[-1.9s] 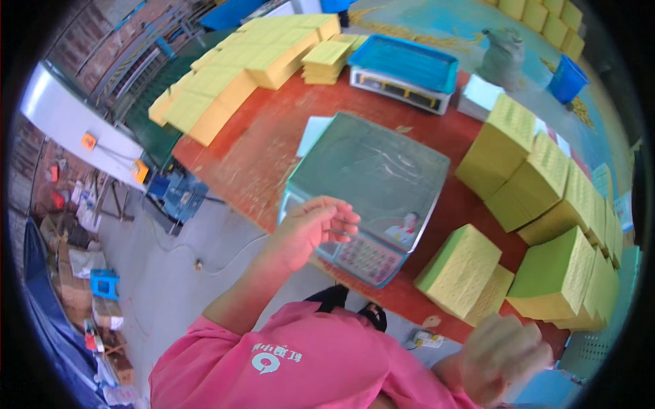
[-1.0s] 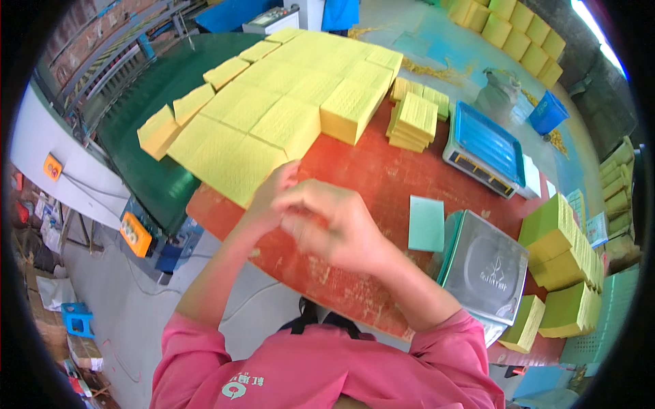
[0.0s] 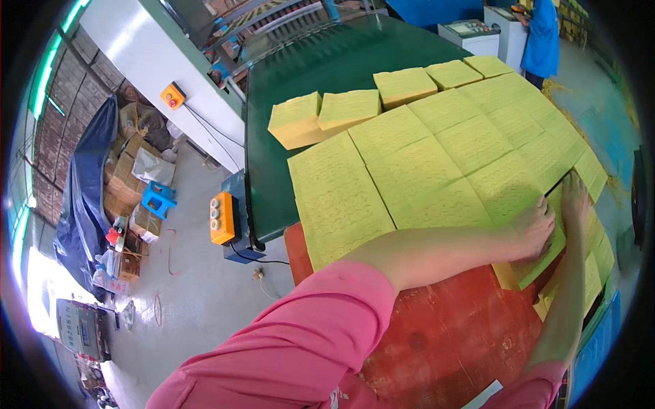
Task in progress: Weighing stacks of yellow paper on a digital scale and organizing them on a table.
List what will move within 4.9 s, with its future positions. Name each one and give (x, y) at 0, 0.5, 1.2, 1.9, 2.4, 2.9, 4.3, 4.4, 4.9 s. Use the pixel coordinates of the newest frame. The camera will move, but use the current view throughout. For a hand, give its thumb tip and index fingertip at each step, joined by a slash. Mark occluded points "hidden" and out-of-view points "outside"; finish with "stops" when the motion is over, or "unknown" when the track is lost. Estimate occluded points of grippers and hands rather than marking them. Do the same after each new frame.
stack of yellow embossed paper: (527, 261) (525, 251) (467, 335) (367, 402) (361, 404) (355, 401) hidden hidden hidden
stack of yellow embossed paper: (561, 210) (559, 201) (530, 241) (483, 330) (468, 360) (471, 353) (447, 381) stops
left hand: (546, 240)/(547, 218) (544, 235)/(539, 217) (482, 330)/(492, 303) (377, 401)/(395, 379) (376, 401)/(391, 381) (370, 394)/(381, 383) outside outside unknown
right hand: (568, 180)/(576, 172) (569, 170)/(572, 167) (546, 210)/(551, 202) (503, 313)/(517, 298) (480, 355)/(499, 341) (479, 353)/(505, 339) unknown

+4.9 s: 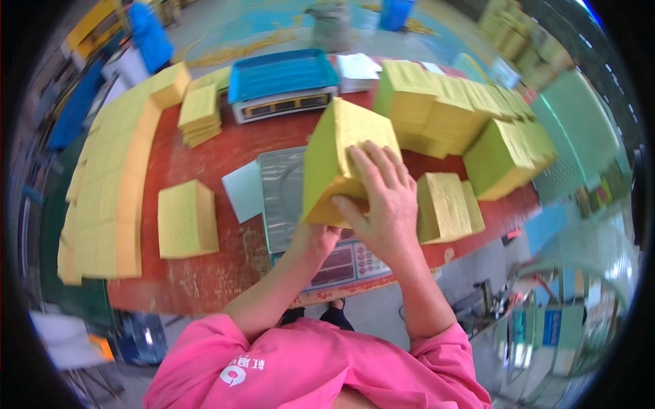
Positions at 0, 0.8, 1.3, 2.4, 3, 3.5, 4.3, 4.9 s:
stack of yellow embossed paper: (346, 161) (307, 198) (307, 198) (307, 198) (307, 198) (307, 198) (307, 198) (332, 203)
stack of yellow embossed paper: (187, 219) (187, 225) (195, 283) (199, 313) (296, 177) (339, 136) (334, 140) (322, 128)
left hand: (320, 182)/(334, 171) (211, 229)/(178, 200) (198, 309)/(198, 278) (196, 329)/(201, 314) (246, 213)/(253, 163) (309, 114)/(312, 116) (301, 118)/(303, 123) (293, 141)/(301, 132)
right hand: (344, 200)/(358, 150) (298, 242)/(280, 202) (194, 267)/(190, 246) (217, 315)/(226, 298) (379, 156)/(350, 155) (377, 133)/(360, 136) (369, 135)/(354, 138) (366, 123)/(341, 120)

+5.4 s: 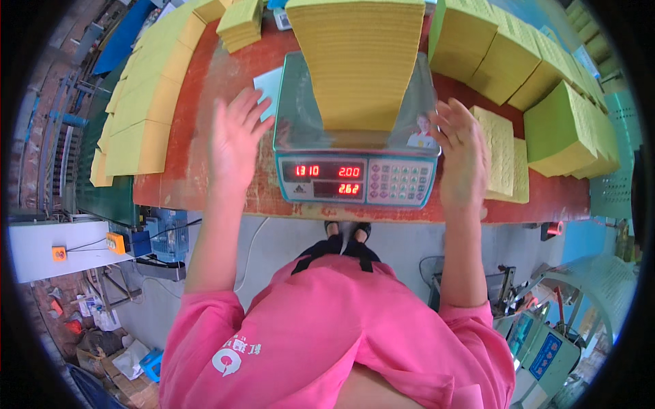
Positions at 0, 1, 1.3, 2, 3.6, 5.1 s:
thin bunch of yellow paper sheets: hidden hidden outside outside (510, 168) (518, 169)
left hand: (214, 101)/(250, 90) (206, 102)/(228, 92) (287, 30)/outside (343, 12)/outside (495, 181)/(494, 166) (344, 7)/(345, 0)
right hand: (473, 122)/(453, 102) (453, 194)/(442, 181) (448, 194)/(437, 180) (432, 192)/(423, 182) (514, 180)/(521, 164) (475, 192)/(475, 180)

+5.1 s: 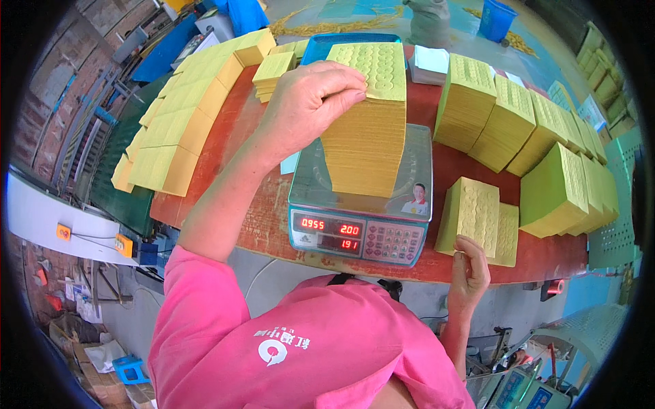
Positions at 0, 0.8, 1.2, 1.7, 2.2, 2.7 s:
thin bunch of yellow paper sheets: (368, 72) (387, 131) (444, 175) (506, 231) (509, 232) (514, 230)
left hand: (359, 96)/(360, 89) (376, 189)/(381, 175) (395, 201)/(403, 199) (488, 263)/(495, 245) (489, 265)/(488, 256) (501, 261)/(505, 253)
right hand: (459, 254)/(460, 244) (442, 181)/(423, 156) (474, 229)/(478, 207) (513, 254)/(512, 245) (510, 258)/(518, 242) (517, 242)/(521, 232)

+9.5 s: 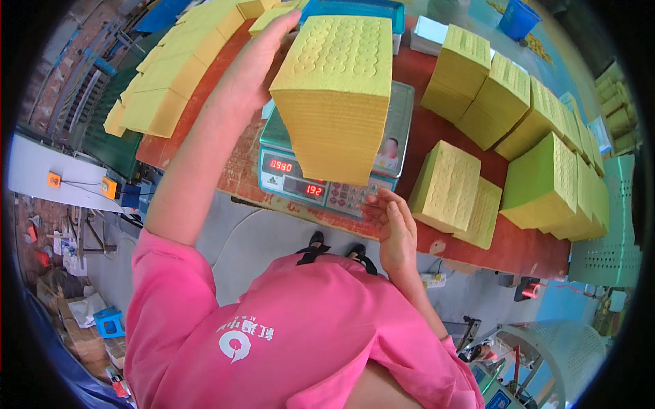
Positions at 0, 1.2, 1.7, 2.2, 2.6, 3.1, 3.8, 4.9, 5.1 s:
stack of yellow embossed paper: (336, 151) (427, 253) (520, 275) (532, 278) (539, 281) (557, 279) (566, 273) stops
stack of yellow embossed paper: (334, 77) (474, 216) (567, 264) (571, 271) (577, 274) (587, 277) (591, 268) stops
left hand: (301, 11)/(309, 29) (467, 168)/(467, 140) (572, 249)/(569, 239) (563, 262)/(583, 266) (553, 261)/(578, 270) (573, 267)/(594, 277) (577, 259)/(598, 263) (394, 216)/(400, 186) (235, 211)/(232, 194)
right hand: (394, 203)/(380, 191) (443, 276)/(444, 248) (524, 293)/(521, 278) (528, 287)/(529, 278) (511, 290)/(512, 280) (537, 286)/(538, 285) (545, 285)/(546, 288) (437, 222)/(431, 215) (291, 203)/(281, 200)

